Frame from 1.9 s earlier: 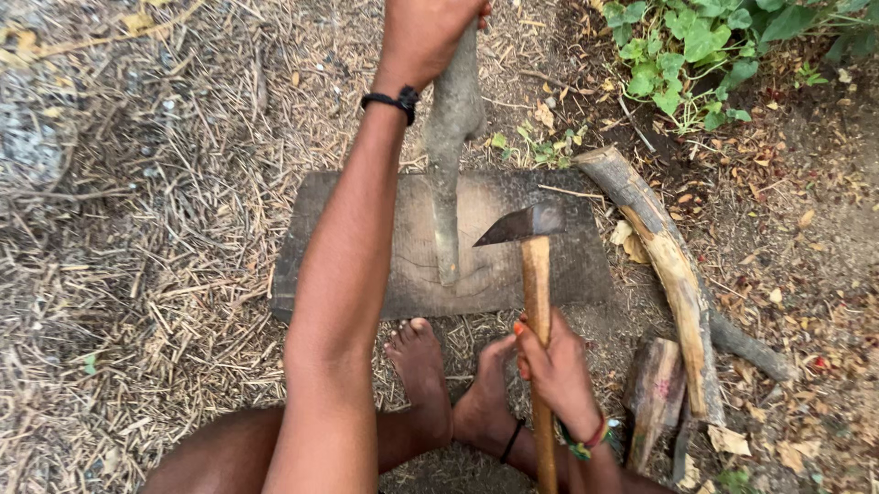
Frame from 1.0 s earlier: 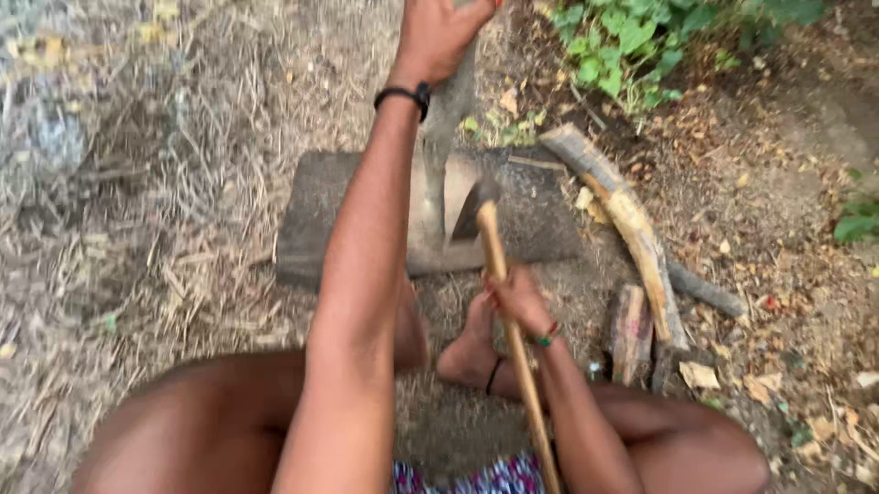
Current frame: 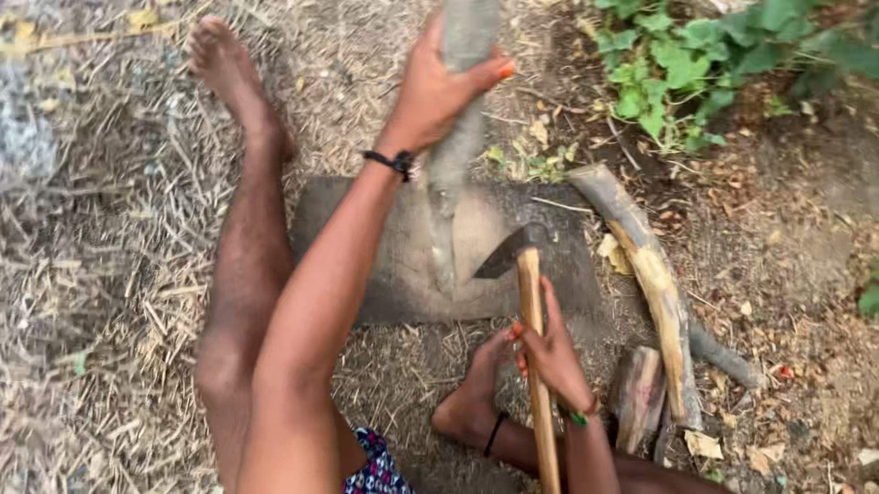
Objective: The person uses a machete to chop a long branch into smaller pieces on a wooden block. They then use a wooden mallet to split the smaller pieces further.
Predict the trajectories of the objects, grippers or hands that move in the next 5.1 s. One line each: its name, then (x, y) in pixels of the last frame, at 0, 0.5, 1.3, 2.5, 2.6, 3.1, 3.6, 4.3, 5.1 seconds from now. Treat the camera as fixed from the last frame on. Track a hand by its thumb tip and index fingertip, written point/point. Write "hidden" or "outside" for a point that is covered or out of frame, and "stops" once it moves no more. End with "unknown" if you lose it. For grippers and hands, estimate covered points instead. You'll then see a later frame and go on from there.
long grey branch: (464, 96) (478, 91) (531, 76) (521, 82) (520, 77) (537, 86) (520, 100) (490, 84) (540, 102)
wooden-handled axe: (534, 336) (556, 323) (553, 317) (515, 332) (516, 330) (523, 337) (531, 336) (569, 329) (570, 346)
left hand: (505, 66)/(484, 13) (527, 65)/outside (574, 93)/(546, 1) (561, 86)/outside (558, 90)/(517, 9) (592, 96)/outside (563, 102)/(535, 12) (533, 60)/(515, 19) (585, 119)/(572, 41)
right hand: (518, 327)/(546, 274) (539, 328)/(578, 263) (534, 317)/(574, 261) (505, 331)/(509, 310) (501, 330)/(521, 280) (508, 337)/(535, 284) (517, 332)/(540, 274) (544, 343)/(588, 286) (549, 351)/(584, 296)

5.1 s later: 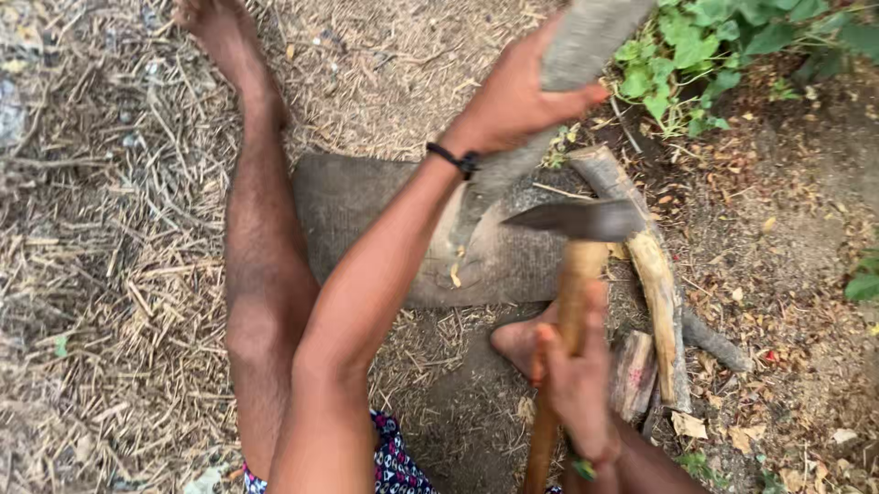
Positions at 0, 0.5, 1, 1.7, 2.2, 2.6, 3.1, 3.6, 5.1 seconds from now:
long grey branch: (560, 80) (548, 72) (545, 81) (531, 66) (547, 69) (527, 61) (518, 65) (519, 73) (510, 76)
wooden-handled axe: (567, 329) (530, 328) (506, 329) (521, 322) (512, 320) (507, 336) (529, 330) (551, 339) (511, 341)
left hand: (607, 100)/(599, 17) (587, 91)/outside (590, 92)/outside (568, 80)/(558, 9) (588, 88)/(576, 6) (562, 73)/(553, 7) (552, 76)/(546, 23) (554, 80)/(544, 22) (546, 62)/(542, 53)
right hand: (546, 334)/(584, 280) (510, 329)/(546, 281) (497, 332)/(513, 284) (506, 313)/(529, 260) (526, 311)/(516, 300) (494, 334)/(514, 284) (516, 326)/(524, 294) (535, 339)/(567, 288) (500, 336)/(522, 292)

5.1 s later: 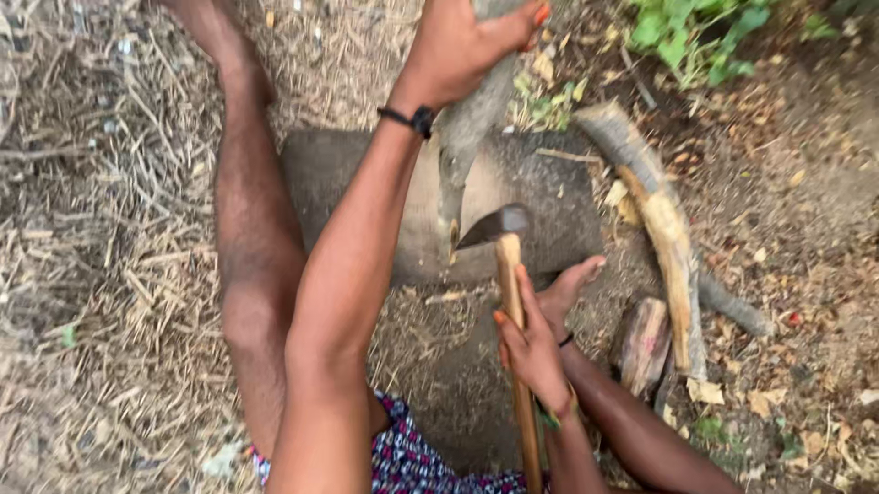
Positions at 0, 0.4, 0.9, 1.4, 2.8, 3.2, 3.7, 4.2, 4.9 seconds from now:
long grey branch: (494, 34) (482, 29) (472, 11) outside outside outside outside outside outside
wooden-handled axe: (515, 316) (486, 318) (485, 313) (502, 300) (677, 304) (598, 294) (794, 335) (572, 276) (554, 292)
left hand: (531, 15)/(528, 5) (527, 5)/outside (507, 32)/outside (513, 18)/outside (609, 50)/outside (625, 90)/outside (602, 74)/outside (600, 75)/outside (593, 73)/outside
right hand: (504, 311)/(525, 265) (477, 329)/(485, 276) (477, 318)/(481, 267) (494, 306)/(498, 257) (653, 329)/(717, 262) (566, 317)/(619, 238) (702, 380)/(847, 328) (549, 307)/(592, 238) (540, 317)/(590, 248)

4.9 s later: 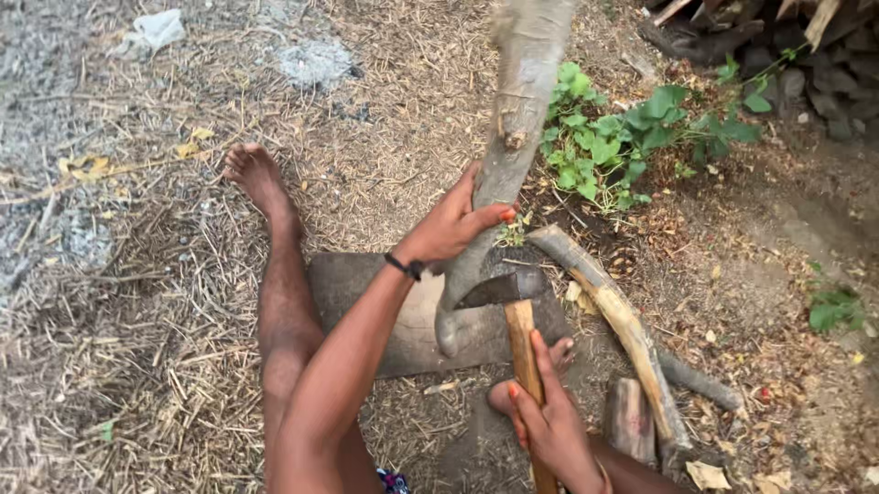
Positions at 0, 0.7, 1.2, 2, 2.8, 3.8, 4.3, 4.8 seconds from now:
long grey branch: (508, 161) (501, 148) (510, 161) (479, 164) (495, 153) (477, 165) (490, 159) (493, 177)
wooden-handled axe: (529, 373) (752, 333) (532, 366) (529, 357) (532, 364) (523, 373) (795, 440) (532, 386)
left hand: (509, 213)/(493, 159) (509, 194)/(476, 142) (507, 211)/(486, 163) (488, 218)/(474, 160) (510, 184)/(511, 156) (501, 210)/(495, 179) (517, 195)/(508, 133) (513, 214)/(496, 184)
right hand: (521, 395)/(549, 334) (695, 380)/(797, 333) (518, 393)/(539, 326) (510, 375)/(533, 316) (517, 388)/(544, 328) (508, 394)/(538, 332) (579, 418)/(625, 360) (517, 405)/(545, 341)

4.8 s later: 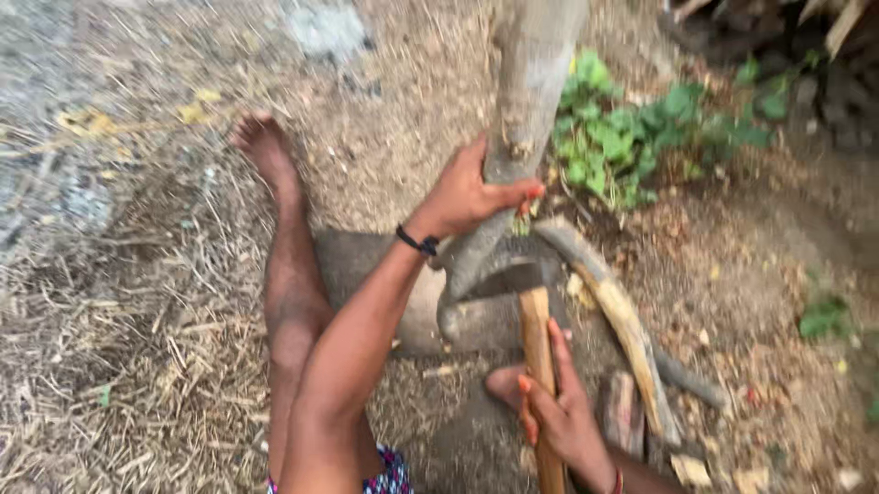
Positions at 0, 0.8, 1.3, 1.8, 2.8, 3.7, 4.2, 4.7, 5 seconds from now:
long grey branch: (518, 148) (526, 142) (505, 121) (503, 131) (515, 145) (518, 142) (509, 144) (519, 147) (537, 155)
wooden-handled axe: (541, 364) (516, 376) (664, 348) (539, 352) (532, 348) (790, 404) (535, 353) (666, 356) (655, 370)
left hand: (536, 188)/(520, 156) (555, 180)/(553, 135) (533, 152)/(515, 102) (533, 164)/(521, 113) (535, 201)/(534, 152) (535, 200)/(533, 132) (521, 213)/(521, 145) (533, 203)/(534, 140) (546, 223)/(548, 143)
right hand: (525, 381)/(556, 320) (512, 404)/(518, 355) (607, 391)/(620, 377) (522, 378)/(544, 323) (519, 375)/(545, 312) (602, 393)/(655, 346) (519, 373)/(552, 313) (605, 401)/(626, 376) (542, 393)/(565, 346)

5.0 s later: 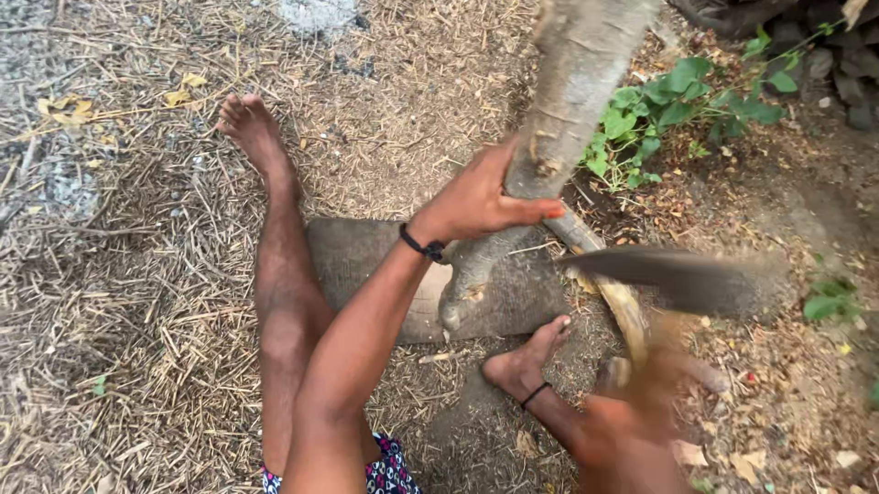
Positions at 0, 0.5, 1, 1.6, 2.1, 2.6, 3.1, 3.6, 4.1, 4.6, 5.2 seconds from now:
long grey branch: (547, 148) (508, 148) (519, 151) (506, 169) (521, 157) (513, 134) (492, 143) (496, 122) (541, 137) (509, 116) (516, 114)
wooden-handled axe: (659, 364) (543, 353) (804, 422) (539, 358) (554, 356) (716, 358) (531, 347) (614, 352) (545, 358) (549, 339) (581, 334)
left hand: (555, 218)/(558, 136) (524, 209)/(523, 147) (538, 206)/(534, 129) (523, 223)/(519, 168) (561, 204)/(541, 87) (541, 167)/(528, 87) (516, 184)/(502, 109) (518, 166)/(504, 103) (567, 199)/(569, 119) (541, 146)/(526, 84) (542, 140)/(526, 71)
right hand: (546, 386)/(569, 340) (525, 369)/(567, 315) (605, 413)/(658, 363) (526, 381)/(555, 321) (537, 374)/(577, 315) (627, 372)/(674, 330) (519, 371)/(538, 310) (555, 361)/(595, 309) (536, 375)/(561, 321) (533, 351)/(574, 303) (561, 348)/(611, 293)

